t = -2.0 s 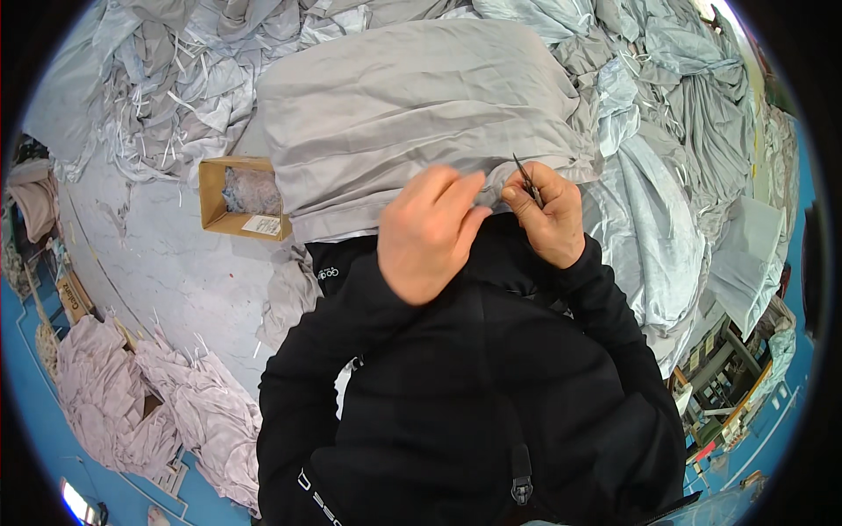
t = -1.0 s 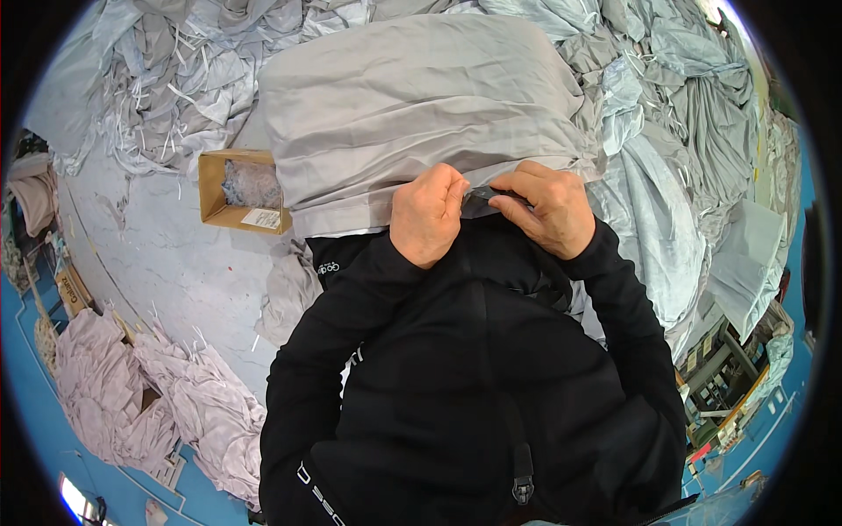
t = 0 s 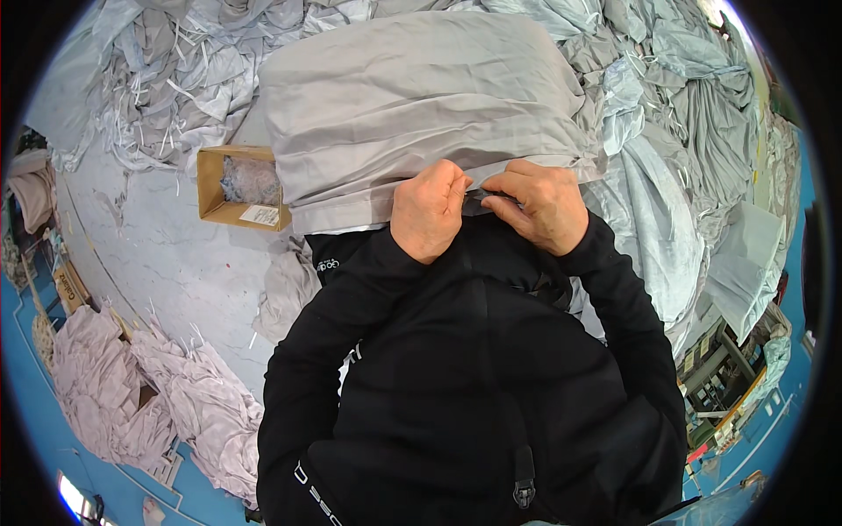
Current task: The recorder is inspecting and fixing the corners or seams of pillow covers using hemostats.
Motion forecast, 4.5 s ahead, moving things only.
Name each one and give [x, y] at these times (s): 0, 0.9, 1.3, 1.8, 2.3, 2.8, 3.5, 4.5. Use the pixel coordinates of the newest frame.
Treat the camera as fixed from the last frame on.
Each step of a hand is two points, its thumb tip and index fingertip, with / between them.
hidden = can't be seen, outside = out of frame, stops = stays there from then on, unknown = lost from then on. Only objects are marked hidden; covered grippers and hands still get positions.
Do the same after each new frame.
grey fabric cover with blue patterned side: [421, 118] [422, 118] [430, 116] [448, 115] [461, 109] [474, 109] [493, 102] [473, 103]
small dark thread snips: [489, 195] [491, 194] [579, 155] [593, 190] [571, 179] [561, 179] [593, 187] [543, 171]
left hand: [464, 178]/[457, 184] [468, 178]/[457, 186] [285, 165]/[290, 168] [368, 181]/[357, 158] [513, 176]/[516, 166] [526, 186]/[533, 166] [557, 183]/[562, 169] [530, 176]/[525, 185]
right hand: [493, 202]/[493, 187] [493, 202]/[493, 186] [566, 166]/[567, 145] [572, 188]/[580, 174] [553, 168]/[558, 168] [549, 173]/[554, 167] [580, 180]/[584, 185] [525, 178]/[531, 161]

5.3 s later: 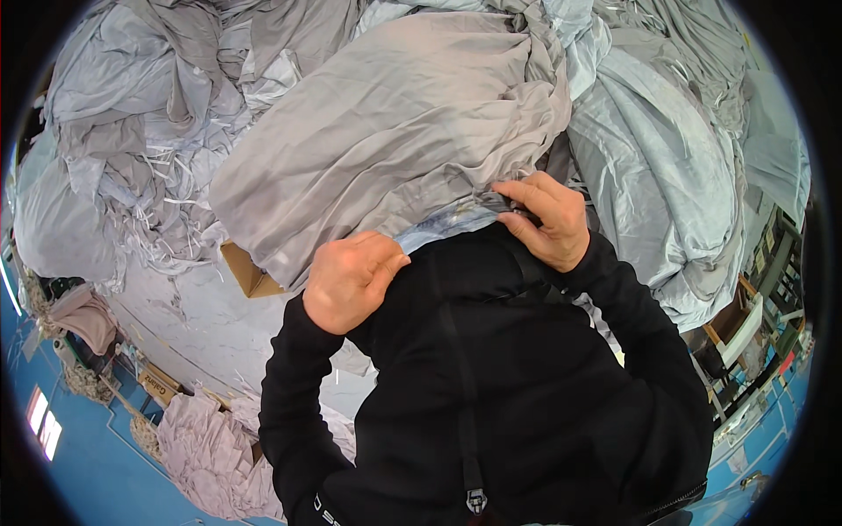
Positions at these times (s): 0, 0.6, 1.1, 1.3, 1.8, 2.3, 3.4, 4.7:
small dark thread snips: [513, 206] [498, 201] [520, 168] [498, 156] [528, 146] [550, 147] [483, 196] [543, 161]
left hand: [398, 255]/[393, 257] [410, 281]/[403, 283] [221, 310]/[212, 310] [214, 302]/[185, 298] [425, 197]/[423, 159] [502, 175]/[508, 162] [457, 188]/[452, 196] [246, 257]/[216, 246]
right hand: [506, 215]/[502, 186] [501, 210]/[497, 184] [497, 185]/[506, 152] [483, 171]/[490, 151] [506, 161]/[507, 162] [525, 161]/[525, 169] [495, 205]/[494, 185] [527, 171]/[525, 156]

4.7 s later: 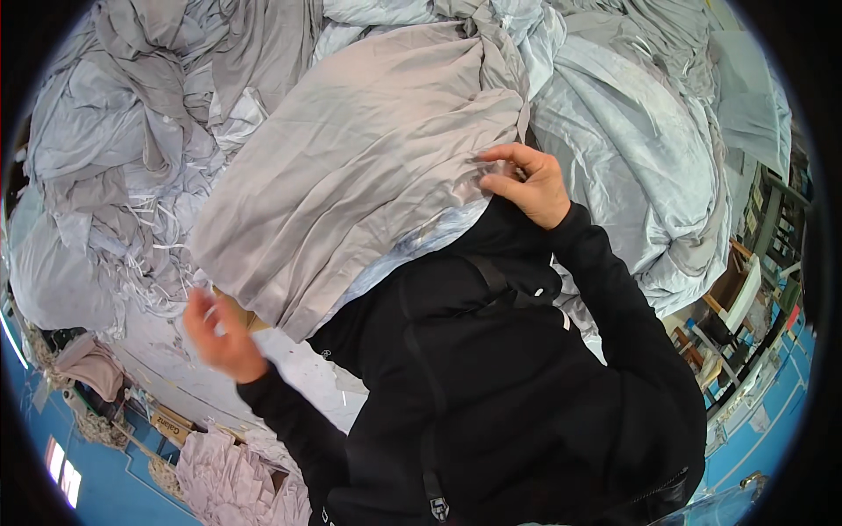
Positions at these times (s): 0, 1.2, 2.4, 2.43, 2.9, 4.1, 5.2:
grey fabric cover with blue patterned side: [362, 164] [366, 156] [332, 186] [333, 187] [335, 186] [359, 176] [321, 197]
small dark thread snips: [503, 168] [526, 156] [430, 237] [431, 238] [431, 234] [522, 172] [472, 33]
left hand: [232, 301]/[203, 295] [457, 176]/[451, 180] [407, 232]/[399, 241] [407, 232]/[399, 240] [416, 233]/[406, 241] [221, 312]/[217, 315] [257, 285]/[269, 303]
right hand: [488, 181]/[484, 165] [498, 171]/[499, 173] [449, 246]/[439, 223] [449, 245]/[439, 223] [452, 240]/[443, 222] [516, 182]/[506, 163] [450, 50]/[454, 50]

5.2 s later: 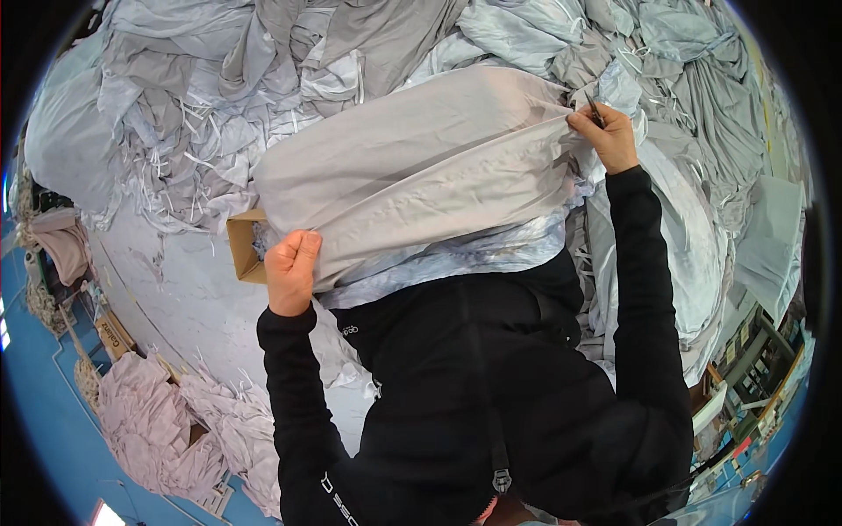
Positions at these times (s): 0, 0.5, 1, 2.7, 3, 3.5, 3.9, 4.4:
grey fabric cover with blue patterned side: [421, 181] [417, 179] [408, 186] [455, 158] [471, 149] [445, 153] [449, 142] [450, 144]
small dark thread snips: [595, 112] [570, 102] [586, 99] [638, 207] [618, 201] [555, 219] [561, 229] [568, 242]
left hand: [316, 232]/[316, 255] [277, 241]/[282, 256] [143, 277]/[153, 274] [397, 186]/[405, 156] [325, 178]/[325, 156] [327, 184]/[330, 154] [507, 195]/[512, 180] [488, 178]/[486, 182]
right hand: [572, 116]/[573, 117] [544, 109]/[551, 115] [560, 115]/[569, 111] [630, 194]/[633, 188] [609, 193]/[616, 185] [559, 220]/[553, 204] [560, 228]/[557, 212] [570, 241]/[565, 223]

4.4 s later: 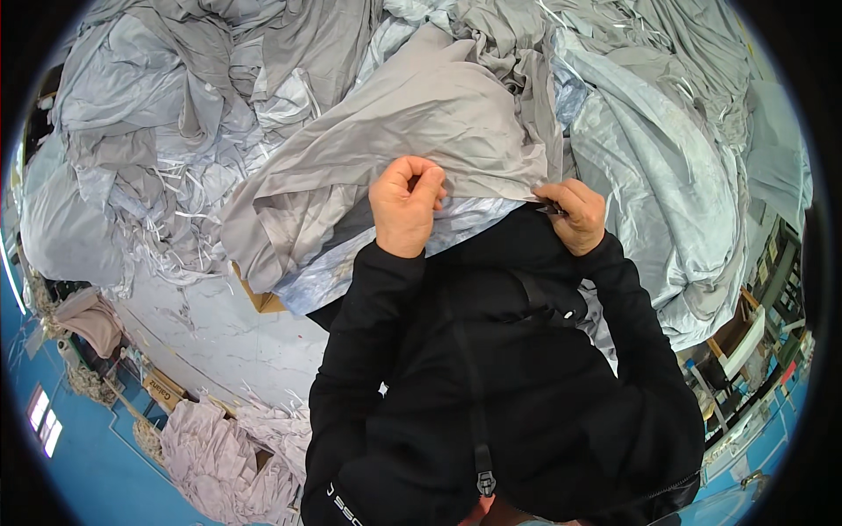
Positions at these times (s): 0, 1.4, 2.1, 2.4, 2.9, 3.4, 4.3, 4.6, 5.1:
grey fabric cover with blue patterned side: [395, 145] [397, 146] [399, 148] [401, 148] [400, 147] [398, 149] [397, 149] [401, 153] [411, 149]
small dark thread snips: [551, 208] [513, 196] [493, 189] [502, 187] [526, 189] [515, 199] [482, 196] [530, 180] [559, 192]
left hand: [440, 170]/[440, 174] [461, 176]/[457, 182] [464, 182]/[459, 186] [465, 183]/[459, 186] [476, 186]/[474, 185] [455, 192]/[454, 190] [457, 201]/[453, 199] [323, 238]/[320, 237] [219, 293]/[210, 288]
right hand: [554, 205]/[542, 189] [508, 204]/[510, 174] [502, 198]/[502, 176] [506, 197]/[506, 176] [518, 195]/[523, 169] [510, 208]/[512, 181] [493, 207]/[492, 184] [528, 193]/[532, 171] [533, 205]/[538, 175]

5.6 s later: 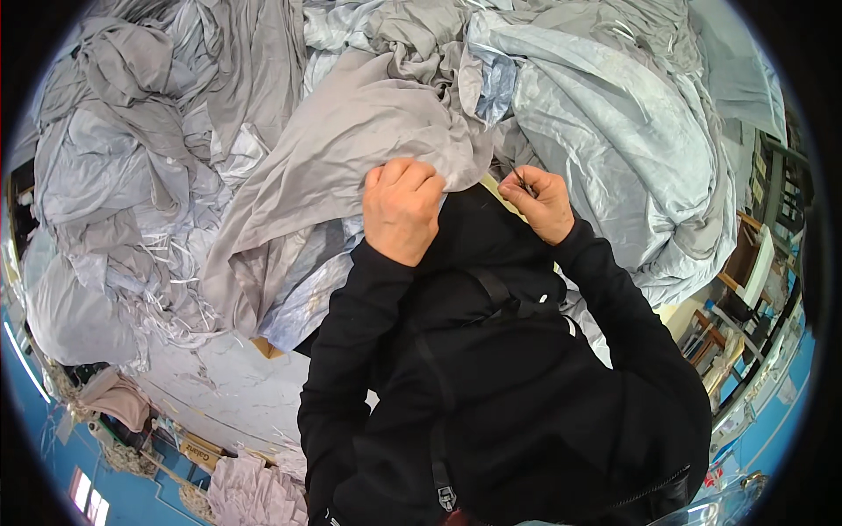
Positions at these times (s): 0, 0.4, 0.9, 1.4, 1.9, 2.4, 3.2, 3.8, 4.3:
grey fabric cover with blue patterned side: [349, 164] [342, 163] [326, 175] [306, 180] [309, 194] [301, 208] [301, 214] stops
small dark thread snips: [524, 183] [477, 158] [433, 104] hidden [488, 126] [439, 192] [454, 209] [449, 223] [397, 245]
left hand: [434, 192]/[438, 185] [380, 205]/[386, 193] [250, 304]/[247, 294] [231, 332]/[223, 329] [302, 266]/[300, 265] [311, 280]/[307, 279] [382, 247]/[375, 245] [385, 223]/[376, 224] [376, 247]/[373, 255]
right hand: [500, 192]/[501, 193] [466, 163]/[453, 135] [426, 121]/[411, 110] outside [472, 131]/[447, 100] [431, 188]/[417, 186] [457, 204]/[429, 200] [451, 225]/[426, 214] [417, 246]/[391, 227]

